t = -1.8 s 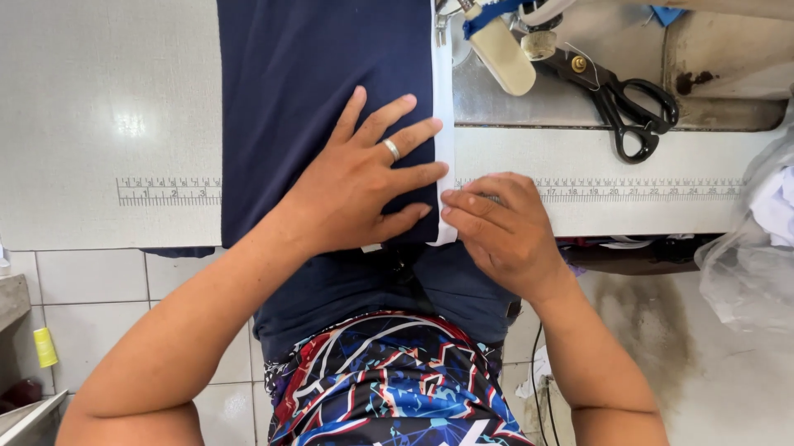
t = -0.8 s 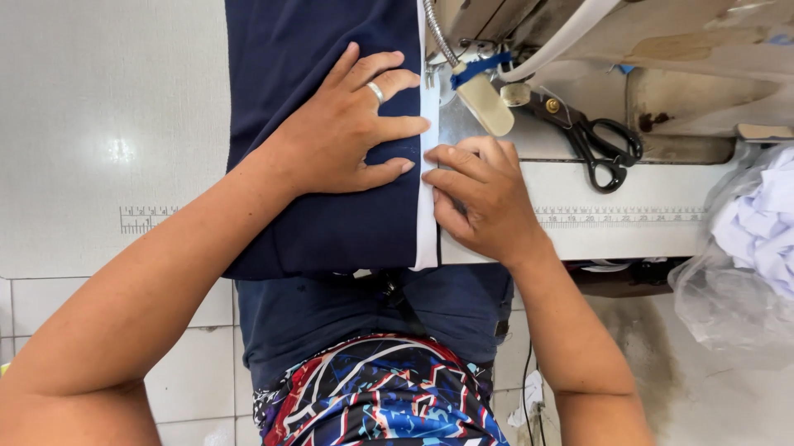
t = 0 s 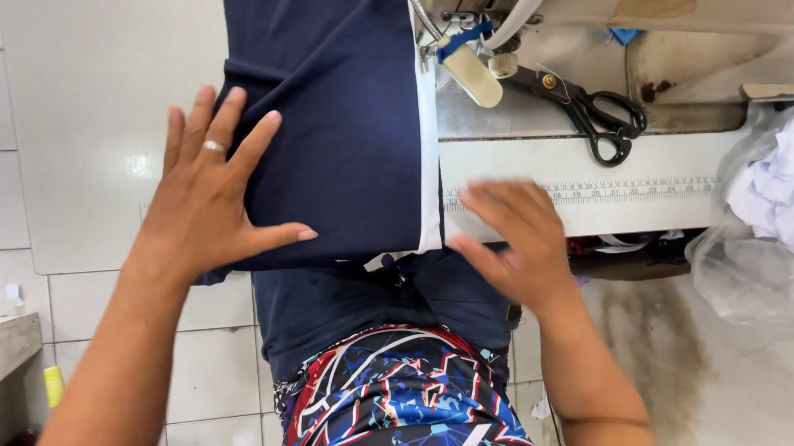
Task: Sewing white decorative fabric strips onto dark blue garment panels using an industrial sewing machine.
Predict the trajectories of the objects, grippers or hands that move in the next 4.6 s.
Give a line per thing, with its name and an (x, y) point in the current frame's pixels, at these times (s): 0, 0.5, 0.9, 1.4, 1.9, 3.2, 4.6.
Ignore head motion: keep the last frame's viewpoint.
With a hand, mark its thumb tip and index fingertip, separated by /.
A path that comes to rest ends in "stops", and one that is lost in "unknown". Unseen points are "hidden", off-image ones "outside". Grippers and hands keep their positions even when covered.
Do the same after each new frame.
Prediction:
dark blue garment panel: (329, 136) (321, 153) (321, 153) (321, 153) (317, 154) (311, 138) (293, 154)
white fabric strip: (428, 136) (429, 148) (428, 178) (435, 177) (435, 159) (431, 148) (424, 143)
left hand: (312, 231)/(274, 119) (422, 299)/(420, 275) (417, 276)/(415, 268) (431, 282)/(425, 280) (416, 236)/(428, 172) (416, 199)/(429, 172) (312, 202)/(292, 166)
right hand: (444, 239)/(459, 206) (404, 265)/(424, 278) (399, 331)/(428, 341) (445, 250)/(438, 254) (443, 252)/(439, 254) (448, 198)/(437, 206) (449, 246)/(452, 242)

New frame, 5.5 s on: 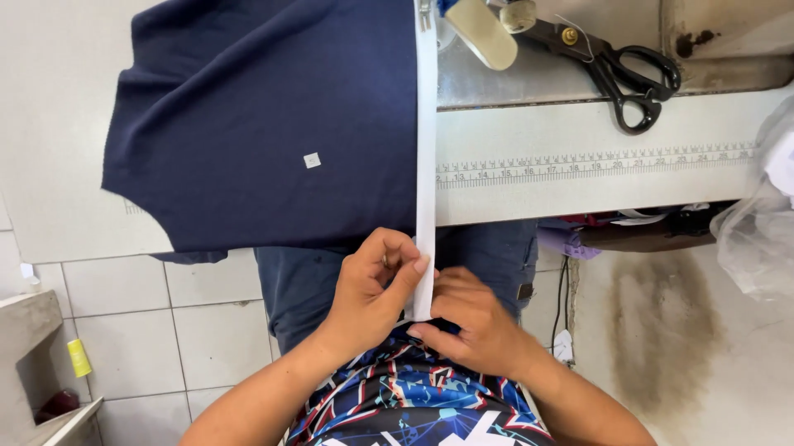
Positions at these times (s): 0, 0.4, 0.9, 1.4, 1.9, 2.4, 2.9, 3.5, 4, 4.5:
dark blue garment panel: (273, 130) (273, 130) (269, 132) (273, 128) (272, 116) (270, 107) (272, 106) (290, 123) stops
white fabric strip: (426, 161) (435, 151) (431, 136) (433, 132) (436, 124) (436, 121) (433, 121) (433, 135) (431, 155) (436, 139)
left hand: (423, 260)/(416, 261) (434, 263)/(429, 253) (411, 214)/(425, 151) (425, 216)/(434, 191) (423, 197)/(435, 152) (418, 165)/(428, 120) (411, 124)/(424, 83) (426, 270)/(425, 245) (429, 264)/(423, 266) (416, 208)/(417, 166)
right hand: (410, 323)/(423, 319) (447, 233)/(441, 234) (440, 231)/(434, 234) (447, 231)/(439, 234) (453, 187)/(440, 193) (448, 145)/(438, 154) (447, 162)/(445, 154) (418, 277)/(424, 270) (457, 275)/(457, 272) (447, 234)/(444, 237)

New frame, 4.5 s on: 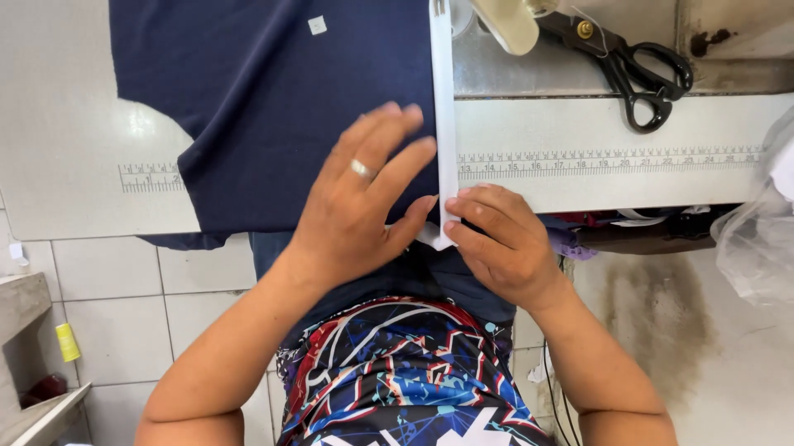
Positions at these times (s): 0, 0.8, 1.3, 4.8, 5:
dark blue garment panel: (298, 109) (296, 101) (294, 92) outside outside
white fabric strip: (447, 126) (444, 115) (442, 107) (438, 18) (438, 18)
left hand: (424, 195)/(428, 151) (426, 205)/(442, 177) (421, 171)/(441, 138) (443, 403)/(449, 385) (404, 358)/(387, 350)
right hand: (454, 224)/(451, 227) (454, 225)/(449, 225) (457, 176)/(449, 183) (477, 277)/(471, 269) (451, 267)/(453, 281)

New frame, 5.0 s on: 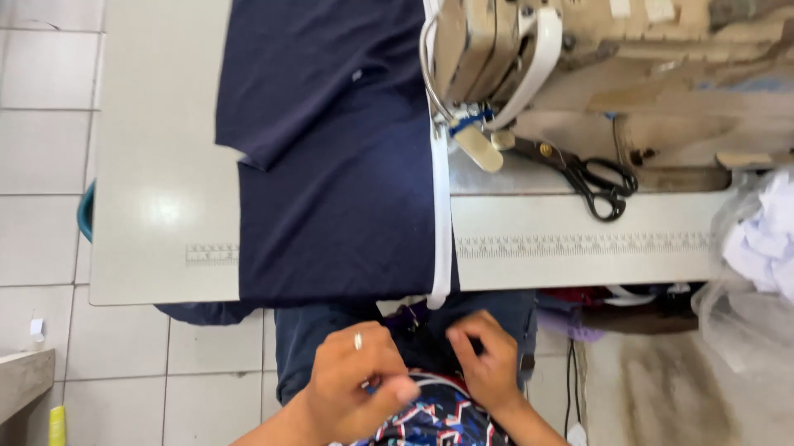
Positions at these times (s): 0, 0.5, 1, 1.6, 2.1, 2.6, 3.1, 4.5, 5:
dark blue garment panel: (335, 149) (335, 149) (335, 149) (339, 200) (341, 195) (340, 189) (340, 180) (346, 180) (346, 174)
white fabric strip: (440, 173) (444, 207) (447, 227) (448, 215) (445, 207) (442, 201) (440, 194) (445, 206) (443, 199)
left hand: (414, 382)/(399, 384) (433, 328)/(416, 314) (439, 320)/(428, 322) (432, 274)/(441, 223) (431, 279)/(448, 257) (431, 270)/(447, 246) (428, 241)/(441, 214) (424, 251)/(440, 229) (423, 237)/(439, 223)
right hand: (453, 328)/(455, 343) (414, 313)/(425, 317) (462, 333)/(461, 331) (458, 294)/(454, 295) (454, 292)/(451, 293) (455, 279)/(450, 282) (453, 246)/(446, 248) (445, 282)/(448, 284) (439, 271)/(445, 271)

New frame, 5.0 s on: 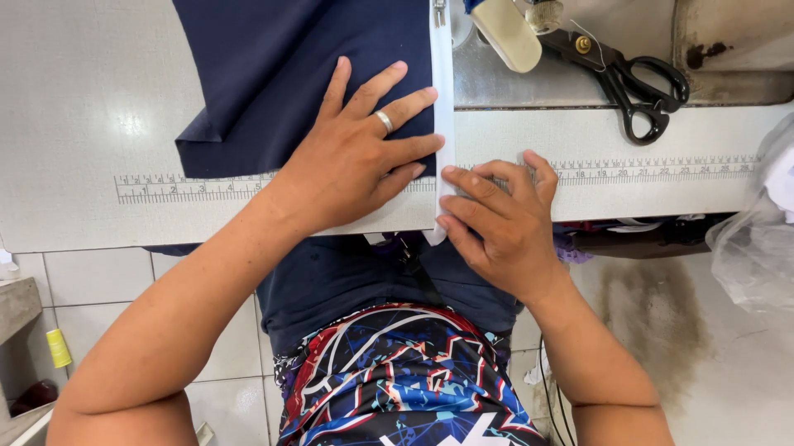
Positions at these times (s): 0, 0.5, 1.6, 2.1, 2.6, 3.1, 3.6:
dark blue garment panel: (310, 77) (303, 59) outside outside outside stops
white fabric strip: (444, 114) (443, 104) (441, 58) (444, 52) (441, 32) outside outside
black tailor's scissors: (612, 69) (612, 69) (612, 69) (612, 69) (613, 63) (558, 51) (548, 107)
left hand: (418, 165)/(438, 146) (413, 115)/(435, 100) (411, 35)/outside (414, 18)/outside (423, 146)/(412, 147) (423, 157)/(405, 153) (402, 344)/(398, 332)
right hand: (436, 208)/(444, 208) (436, 163)/(443, 164) (441, 103)/(442, 96) (466, 91)/(460, 77) (556, 47)/(574, 61) (463, 54)/(483, 28) (484, 68)/(519, 80)

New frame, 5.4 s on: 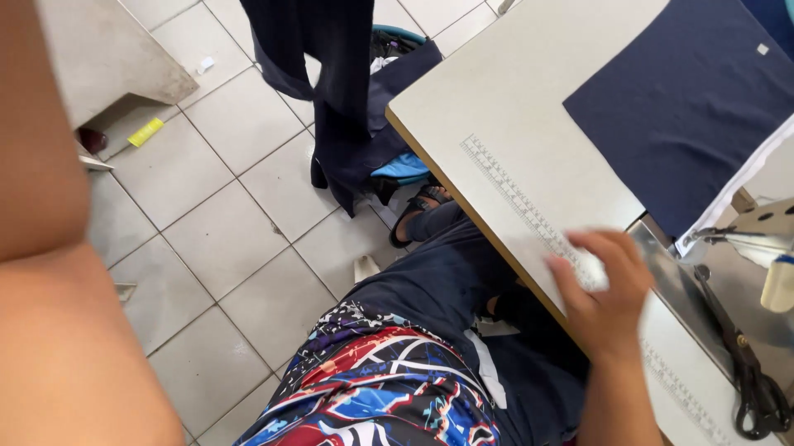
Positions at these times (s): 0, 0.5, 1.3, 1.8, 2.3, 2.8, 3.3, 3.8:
dark blue garment panel: hidden (171, 101) (550, 240) (557, 216) (584, 226) (598, 229) (601, 228) (633, 241)
right hand: (553, 251)/(569, 239) (358, 119)/(370, 111) (523, 416)/(516, 399) (687, 368)/(702, 348) (736, 336)/(756, 320) (723, 277)/(709, 260) (721, 269)/(719, 249) (694, 352)/(707, 340)

